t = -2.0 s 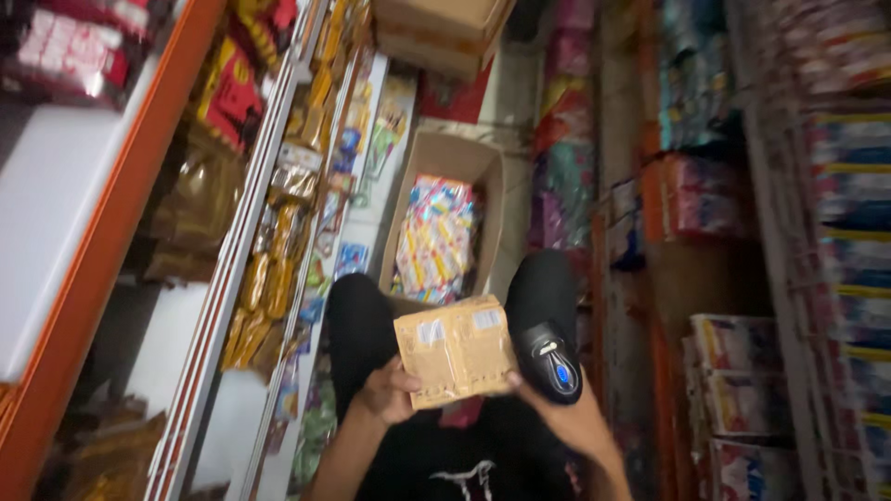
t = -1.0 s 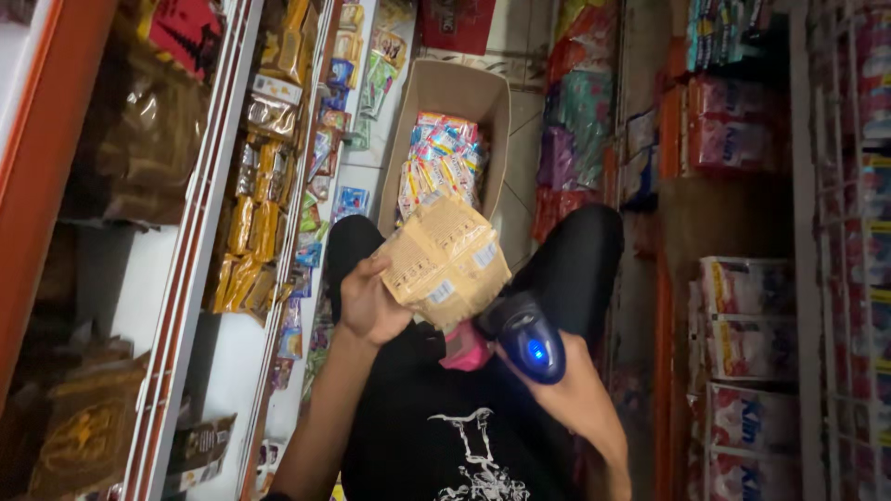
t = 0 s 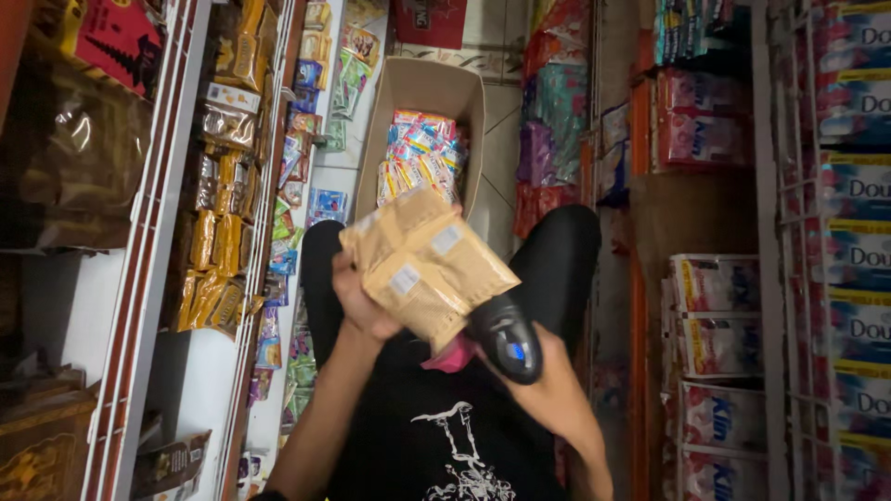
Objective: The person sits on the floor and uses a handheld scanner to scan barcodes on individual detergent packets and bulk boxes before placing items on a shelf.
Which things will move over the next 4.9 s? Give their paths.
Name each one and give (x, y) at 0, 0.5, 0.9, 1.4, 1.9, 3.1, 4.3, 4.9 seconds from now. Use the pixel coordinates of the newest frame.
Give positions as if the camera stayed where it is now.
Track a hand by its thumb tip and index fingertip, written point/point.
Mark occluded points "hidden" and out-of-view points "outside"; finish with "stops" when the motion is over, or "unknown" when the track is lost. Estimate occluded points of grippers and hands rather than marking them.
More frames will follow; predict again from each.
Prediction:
black handheld barcode scanner: (508, 341) (533, 340) (514, 339) (623, 282) (706, 287) (500, 361) (493, 256) (513, 254)
yellow Downy sachet strip with tan back: (425, 267) (426, 251) (440, 241) (500, 260) (561, 301) (422, 342) (418, 252) (446, 256)
left hand: (352, 252)/(413, 210) (376, 245)/(419, 215) (404, 244)/(433, 221) (468, 280)/(479, 255) (509, 307)/(519, 284) (398, 344)/(419, 321) (405, 259)/(385, 249) (421, 267)/(421, 257)
right hand: (482, 357)/(490, 338) (512, 360)/(528, 371) (498, 359)/(504, 345) (555, 279)/(579, 265) (604, 270)/(634, 264) (462, 375)/(490, 355) (457, 259)/(466, 251) (470, 253)/(484, 237)

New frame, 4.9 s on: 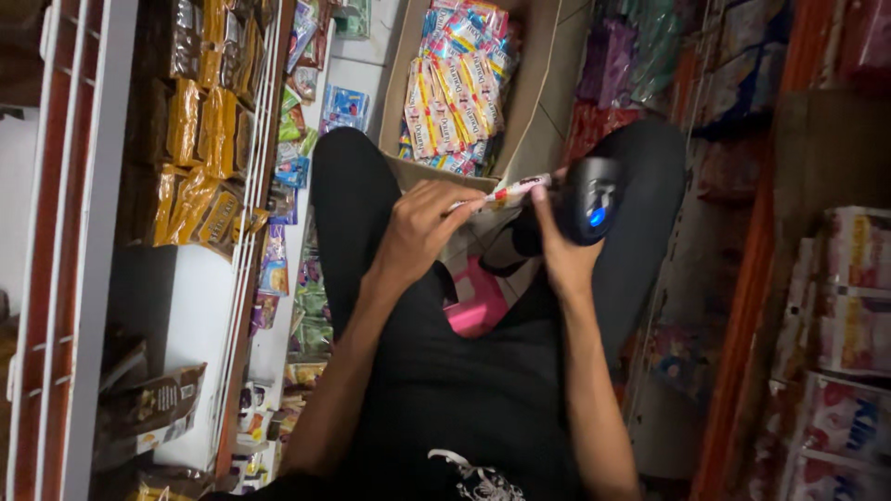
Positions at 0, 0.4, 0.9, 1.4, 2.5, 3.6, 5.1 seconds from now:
black handheld barcode scanner: (589, 202) (567, 219) (611, 192) (541, 191) (576, 204) (526, 212) (554, 199)
yellow Downy sachet strip with tan back: (504, 195) (496, 211) (496, 221) (471, 196) (498, 218) (463, 238) (469, 183)
left hand: (473, 206)/(475, 193) (471, 214)/(470, 195) (441, 220)/(464, 195) (464, 204)/(466, 183) (473, 196)/(467, 186) (465, 215)/(420, 142) (449, 185)/(439, 148)
right hand: (533, 194)/(553, 177) (500, 241)/(519, 207) (539, 205)/(566, 200) (504, 216)/(516, 204) (507, 253)/(543, 183) (490, 246)/(499, 206) (569, 206)/(514, 196)

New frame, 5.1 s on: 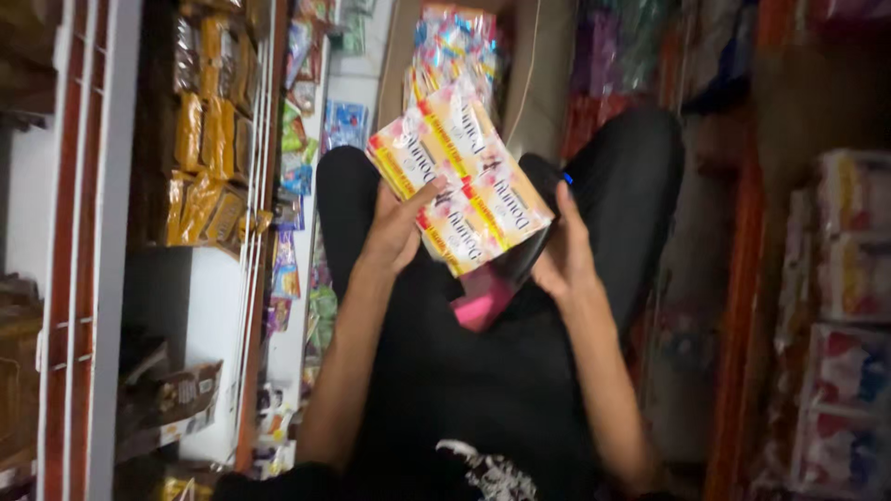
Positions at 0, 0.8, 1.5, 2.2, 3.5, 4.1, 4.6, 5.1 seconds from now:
black handheld barcode scanner: (543, 188) (697, 391) outside outside outside outside outside (611, 57)
yellow Downy sachet strip with tan back: (459, 181) outside outside outside outside outside hidden hidden
left hand: (440, 184)/(429, 151) outside outside (771, 451)/(841, 464) outside outside outside (537, 124)/(529, 118)
right hand: (557, 192)/(505, 190) outside/(762, 469) outside outside outside outside outside (599, 83)/(602, 77)

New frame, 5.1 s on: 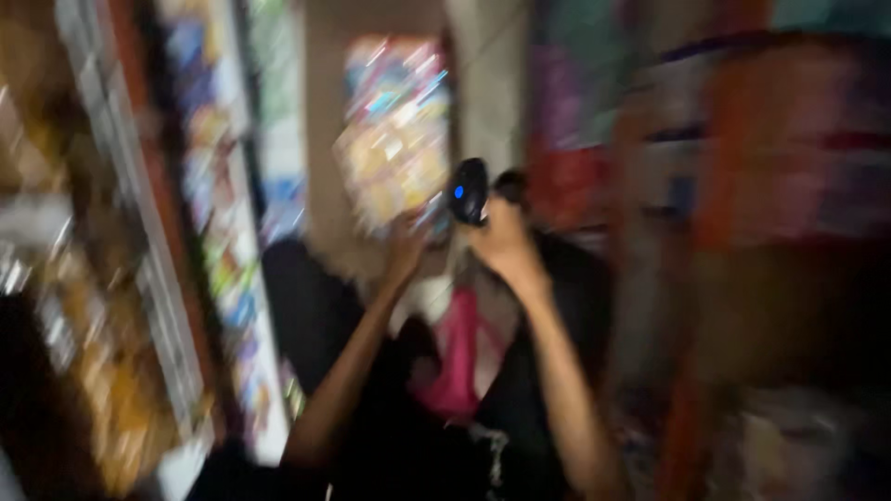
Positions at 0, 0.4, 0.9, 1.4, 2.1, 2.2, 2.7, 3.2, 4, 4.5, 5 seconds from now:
black handheld barcode scanner: (468, 192) (389, 289) (383, 301) (391, 302) (405, 261) (420, 295) outside outside outside outside outside
yellow Downy sachet strip with tan back: (408, 156) (408, 156) (397, 181) (404, 188) (383, 297) (374, 332) outside outside outside (434, 468) (402, 426)
left hand: (428, 219)/(421, 208) (393, 257)/(377, 244) (396, 206)/(387, 203) (402, 196)/(375, 186) (357, 368)/(358, 322) (341, 430)/(347, 366) outside outside outside outside outside/(400, 495)
right hand: (457, 225)/(463, 212) (412, 305)/(413, 298) (409, 317)/(404, 298) (419, 305)/(415, 304) (393, 285)/(409, 273) (394, 333)/(408, 310) outside outside outside outside outside

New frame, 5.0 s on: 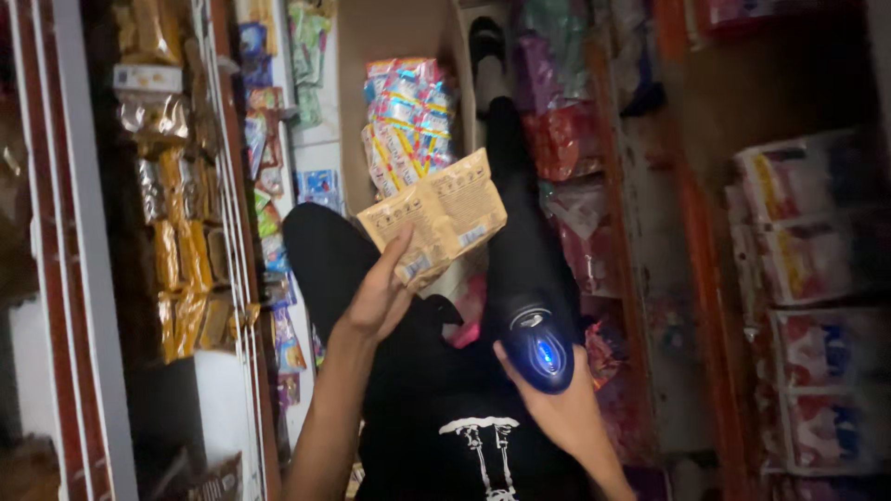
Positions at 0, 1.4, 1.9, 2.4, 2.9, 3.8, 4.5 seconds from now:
black handheld barcode scanner: (539, 345) (525, 356) (569, 303) (491, 367) (563, 254) (475, 368) (579, 275)
yellow Downy sachet strip with tan back: (434, 220) (401, 202) (404, 224) (382, 201) (408, 218) (435, 259) (480, 292)
left hand: (402, 232)/(436, 218) (342, 199)/(404, 176) (319, 201)/(388, 184) (291, 182)/(360, 140) (289, 230)/(377, 186) (378, 243)/(439, 215) (424, 318)/(469, 301)
right hand: (502, 352)/(529, 348) (498, 370)/(520, 374) (518, 304)/(540, 289) (494, 398)/(496, 361) (479, 273)/(506, 250) (459, 387)/(472, 385) (520, 292)/(539, 278)

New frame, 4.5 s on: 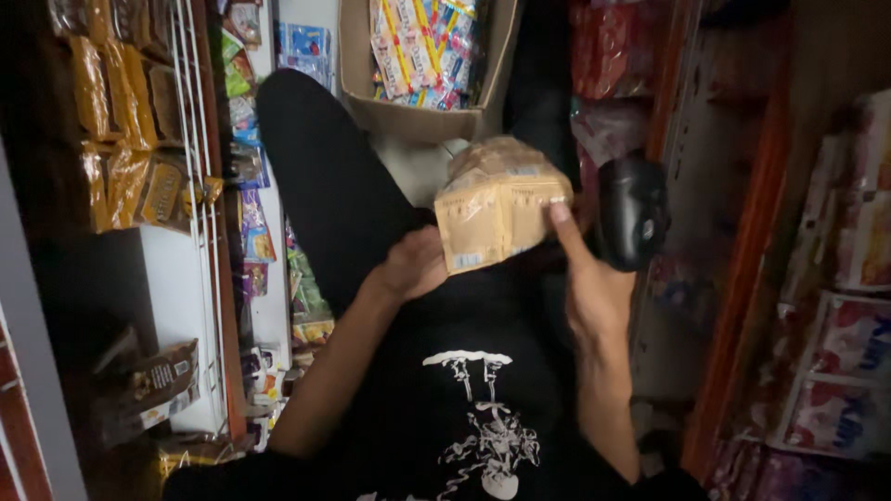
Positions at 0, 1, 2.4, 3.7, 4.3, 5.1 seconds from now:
black handheld barcode scanner: (631, 213) (550, 293) (514, 284) (504, 320) (615, 253) (567, 300)
yellow Downy sachet strip with tan back: (501, 209) (470, 174) (482, 170) (455, 174) (472, 199) (491, 196)
left hand: (430, 226)/(480, 216) (394, 170)/(460, 154) (420, 168)/(465, 153) (360, 148)/(440, 126) (353, 179)/(445, 173) (469, 185)/(500, 180)
right hand: (555, 219)/(579, 207) (503, 291)/(529, 268) (483, 301)/(501, 314) (510, 344)/(510, 332) (536, 253)/(552, 235) (534, 311)/(552, 315)

